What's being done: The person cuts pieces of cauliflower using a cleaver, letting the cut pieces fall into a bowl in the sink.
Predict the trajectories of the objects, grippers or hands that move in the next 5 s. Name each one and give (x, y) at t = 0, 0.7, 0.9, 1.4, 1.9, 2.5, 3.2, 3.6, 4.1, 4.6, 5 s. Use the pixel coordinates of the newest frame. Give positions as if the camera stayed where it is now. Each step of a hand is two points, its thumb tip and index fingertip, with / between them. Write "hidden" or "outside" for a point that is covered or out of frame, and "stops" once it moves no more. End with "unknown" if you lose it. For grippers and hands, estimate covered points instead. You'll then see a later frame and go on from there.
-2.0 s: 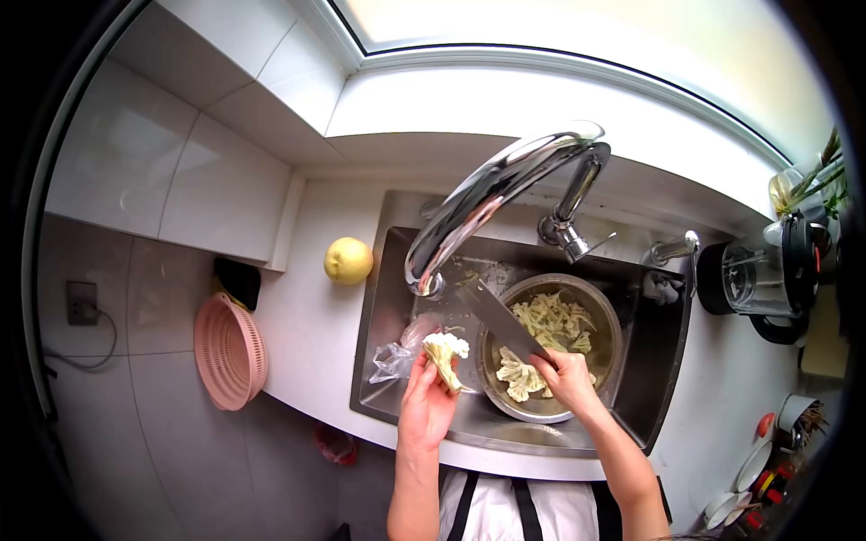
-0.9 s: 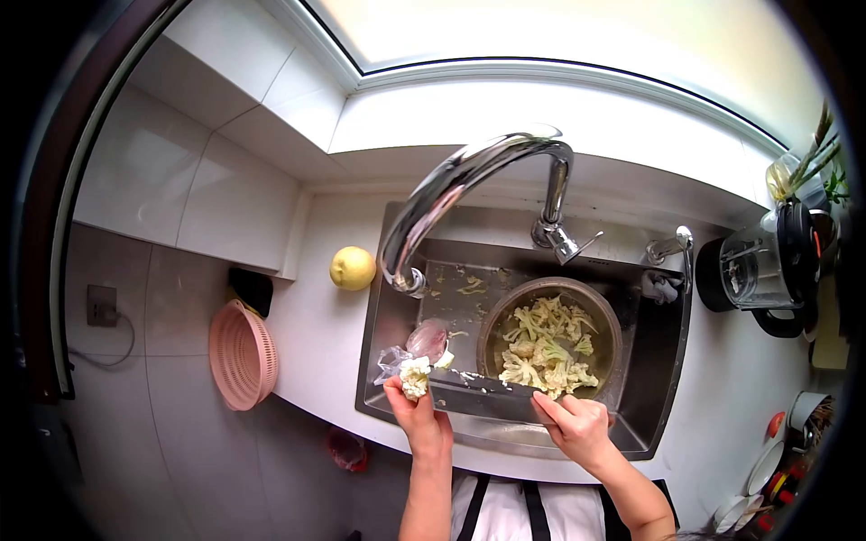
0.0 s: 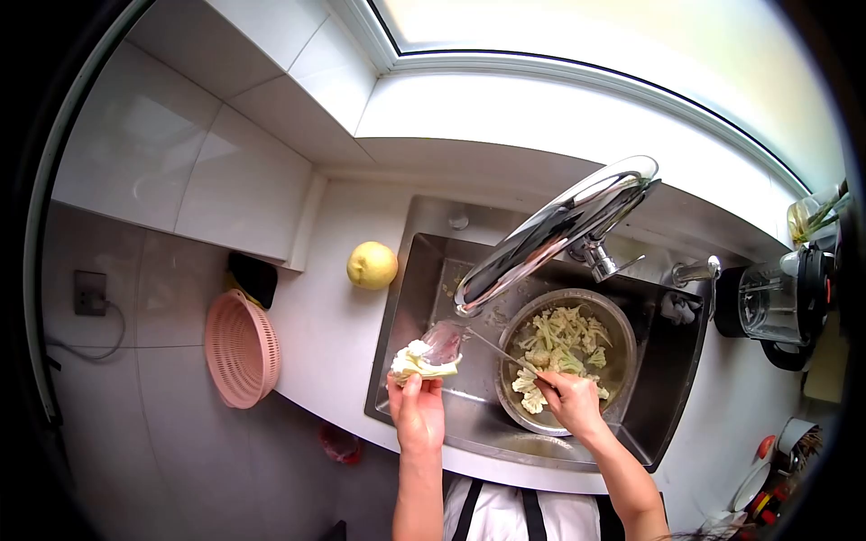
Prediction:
steel cleaver with wooden handle: (503, 354) (536, 456) (544, 462) (569, 455) (592, 381) (584, 456) (586, 451) (579, 452) (577, 423) (572, 419) (601, 387)
small cauliflower floret: (422, 362) (530, 374) (549, 380) (575, 397) (566, 399) (563, 387) (561, 387) (574, 393) (572, 394) (581, 393) (566, 390)
left hand: (416, 377)/(403, 364) (525, 388)/(508, 362) (542, 392)/(531, 367) (572, 407)/(560, 382) (558, 407)/(554, 380) (558, 404)/(560, 378) (552, 406)/(552, 377) (575, 403)/(560, 382) (560, 409)/(560, 382) (565, 407)/(570, 395) (564, 400)/(550, 375)
right hand: (538, 386)/(540, 377) (588, 440)/(593, 428) (601, 444)/(604, 434) (617, 437)/(620, 427) (622, 402)/(624, 391) (622, 445)/(630, 437) (629, 440)/(634, 432) (626, 440)/(630, 430) (618, 417)/(620, 407) (614, 417)/(617, 407) (625, 419)/(629, 409)

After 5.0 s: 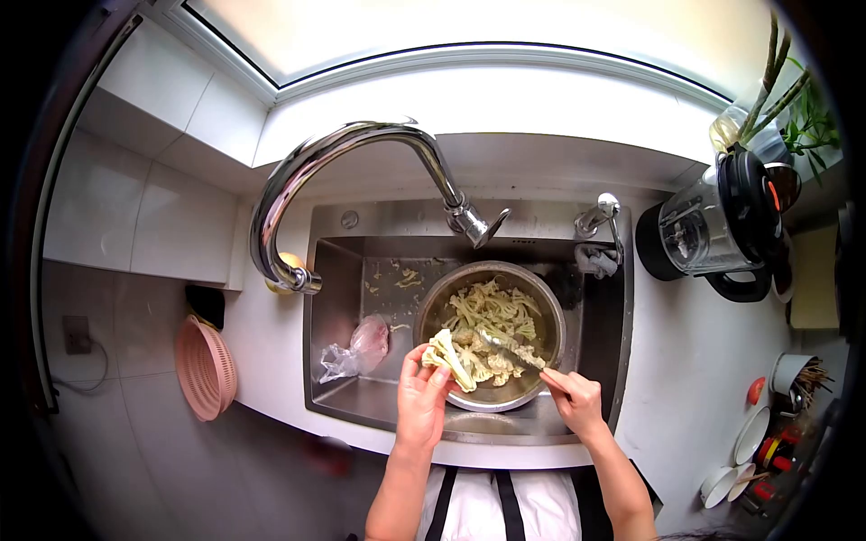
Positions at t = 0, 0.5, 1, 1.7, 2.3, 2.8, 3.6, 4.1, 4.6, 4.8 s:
steel cleaver with wooden handle: (511, 354) (510, 415) (492, 421) (521, 351) (524, 402) (497, 393) (502, 367) (571, 355) stops
small cauliflower floret: (448, 357) (438, 356) (470, 371) (455, 372) (456, 356) (450, 357) (463, 379) hidden hidden hidden
left hand: (444, 367)/(431, 345) (444, 370)/(422, 346) (459, 376)/(455, 358) (460, 389)/(437, 352) (458, 370)/(444, 358) (457, 378)/(445, 361) (473, 383)/(449, 383) (473, 333)/(463, 306) (485, 328)/(488, 337) (486, 329)/(484, 338)
right hand: (549, 385)/(547, 373) (557, 407)/(556, 401) (546, 405)/(544, 397) (553, 375)/(552, 364) (561, 415)/(558, 404) (538, 420)/(537, 407) (541, 402)/(540, 389) (585, 394)/(588, 384) (587, 410)/(589, 403) (584, 413)/(586, 407)

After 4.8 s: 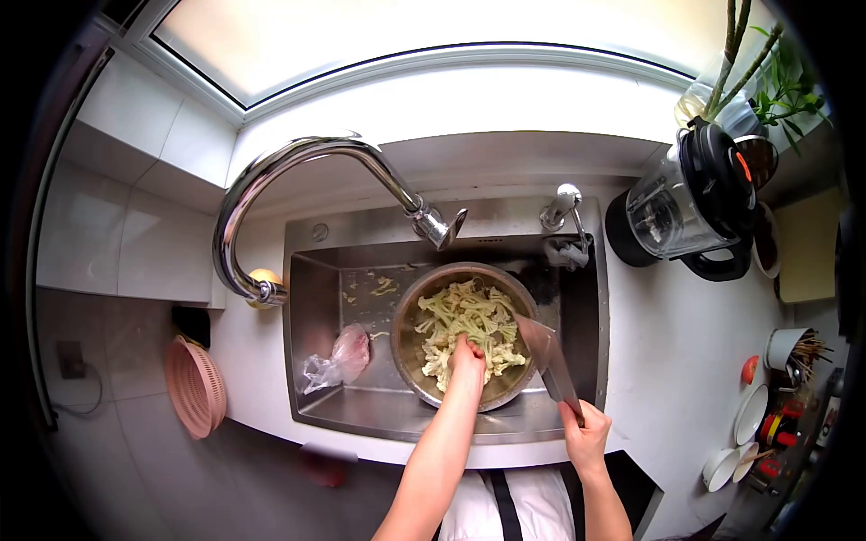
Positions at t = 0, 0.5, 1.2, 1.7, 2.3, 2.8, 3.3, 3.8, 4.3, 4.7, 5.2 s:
steel cleaver with wooden handle: (545, 354) (511, 350) (449, 363) (347, 377) (377, 324) (352, 388) (384, 321) (417, 338) (438, 358) (470, 347) (464, 301)
large cauliflower floret: (478, 354) (381, 366) (339, 366) (333, 345) (339, 355) (332, 347) (338, 365) (316, 395) (352, 399) (379, 379) (387, 371)
left hand: (464, 331)/(463, 339) (378, 379)/(365, 365) (337, 376)/(340, 362) (315, 362)/(335, 348) (330, 363)/(341, 355) (325, 364)/(339, 351) (327, 369)/(340, 361) (303, 377)/(331, 391) (328, 381)/(364, 383) (358, 387)/(373, 359) (386, 384)/(378, 367)
right hand: (563, 406)/(565, 401) (536, 399)/(538, 392) (477, 387)/(472, 373) (410, 363)/(382, 348) (419, 331)/(415, 324) (418, 362)/(388, 349) (430, 327)/(425, 320) (453, 363)/(448, 354) (482, 382)/(477, 372) (496, 388)/(491, 379) (447, 384)/(446, 388)

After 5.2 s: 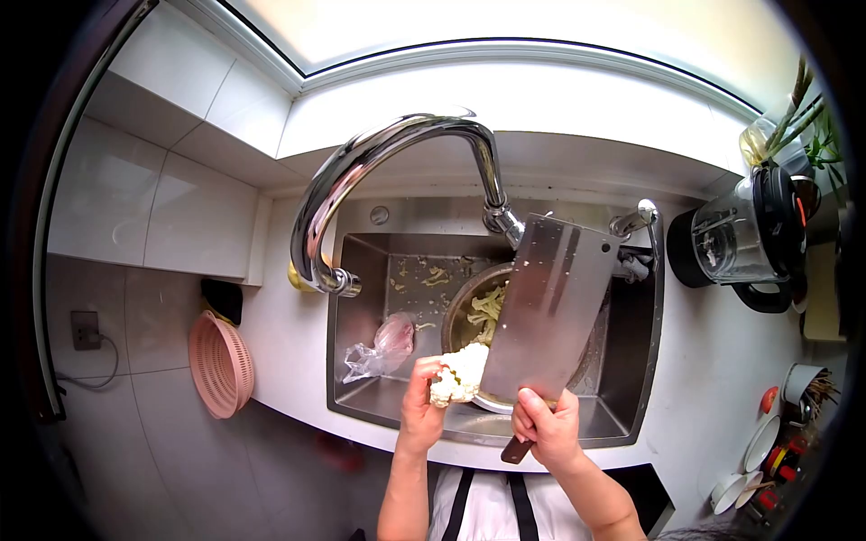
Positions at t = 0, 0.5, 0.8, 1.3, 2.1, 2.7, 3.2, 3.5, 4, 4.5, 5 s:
steel cleaver with wooden handle: (548, 308) (519, 323) (514, 309) (570, 372) (518, 406) (534, 384) (540, 365) (504, 426) (499, 419) (543, 352) (535, 422)
large cauliflower floret: (460, 375) (444, 379) (454, 376) (481, 354) (504, 345) (501, 348) (484, 352) (489, 354) (485, 360) (496, 361) (501, 350)
left hand: (454, 387)/(447, 368) (449, 387)/(440, 371) (454, 383)/(447, 368) (462, 363)/(473, 350) (488, 367)/(498, 353) (496, 366)/(505, 352) (477, 362)/(486, 353) (488, 366)/(500, 350) (486, 377)/(487, 362) (493, 370)/(497, 359) (492, 367)/(503, 360)
right hand: (523, 392)/(520, 396) (497, 401)/(494, 406) (505, 379)/(505, 396) (581, 405)/(582, 390) (573, 400)/(576, 392) (577, 396)/(579, 386) (577, 397)/(579, 384) (570, 414)/(567, 405) (564, 410)/(560, 398) (579, 377)/(581, 368) (584, 415)/(586, 407)

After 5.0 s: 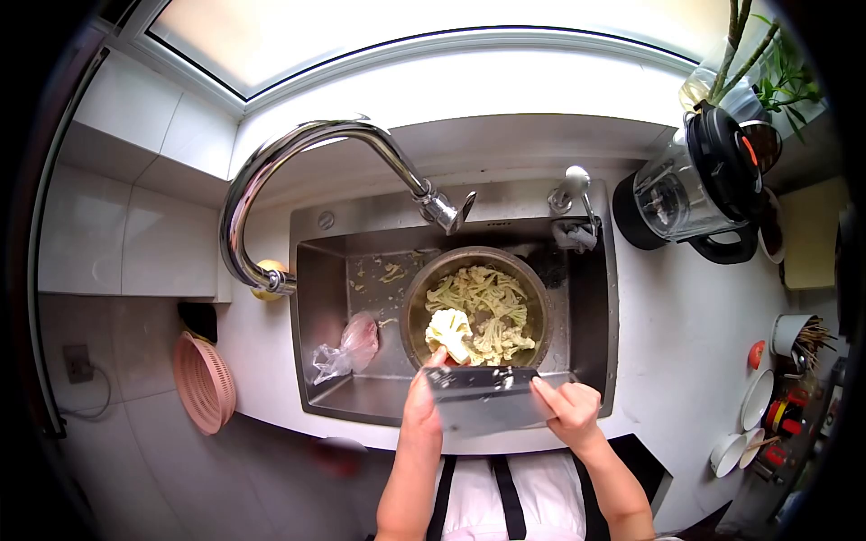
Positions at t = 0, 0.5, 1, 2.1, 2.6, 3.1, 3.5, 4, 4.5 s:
steel cleaver with wooden handle: (487, 400) (471, 403) (479, 375) (501, 385) (491, 381) (476, 367) (464, 365) (478, 351) (517, 339)
large cauliflower floret: (448, 333) (457, 339) (458, 340) (435, 349) (426, 350) (410, 342) (439, 349) (436, 351) (434, 341)
left hand: (440, 350)/(452, 342) (447, 355)/(463, 343) (443, 362)/(458, 349) (443, 364)/(429, 330) (443, 359)/(414, 341) (432, 346)/(402, 326) (457, 358)/(432, 340) (463, 353)/(436, 336) (441, 355)/(415, 324)
right hand: (539, 389)/(537, 380) (529, 384)/(525, 373) (531, 365)/(528, 356) (548, 394)/(550, 386) (544, 401)/(545, 390) (540, 391)/(540, 381) (531, 388)/(533, 378) (530, 381)/(531, 369) (551, 377)/(550, 365)

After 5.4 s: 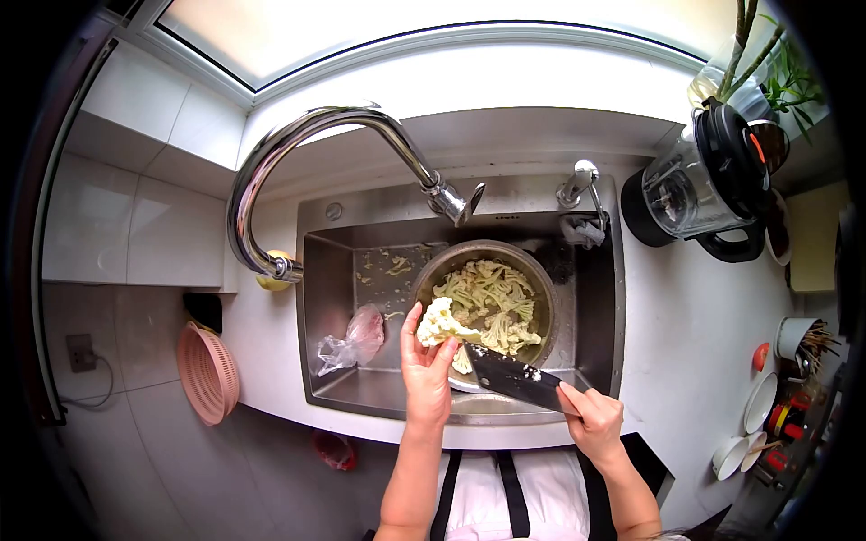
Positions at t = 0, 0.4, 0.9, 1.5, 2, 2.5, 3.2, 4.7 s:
steel cleaver with wooden handle: (514, 377) (503, 377) (476, 383) (501, 337) (522, 382) (515, 379) (492, 380) (563, 319)
large cauliflower floret: (441, 323) (435, 323) (458, 329) (443, 340) (442, 331) (446, 328) (463, 340) (466, 323)
left hand: (454, 340)/(423, 307) (440, 340)/(426, 323) (435, 342)/(453, 326) (435, 349)/(435, 328) (441, 342)/(435, 316) (443, 337)/(431, 323) (450, 338)/(460, 325) (465, 337)/(453, 336)
right hand: (565, 395)/(565, 386) (558, 388)/(558, 378) (540, 375)/(537, 366) (550, 351)/(547, 343) (566, 398)/(565, 389) (560, 393)/(560, 384) (548, 381)/(547, 371) (572, 364)/(573, 363)

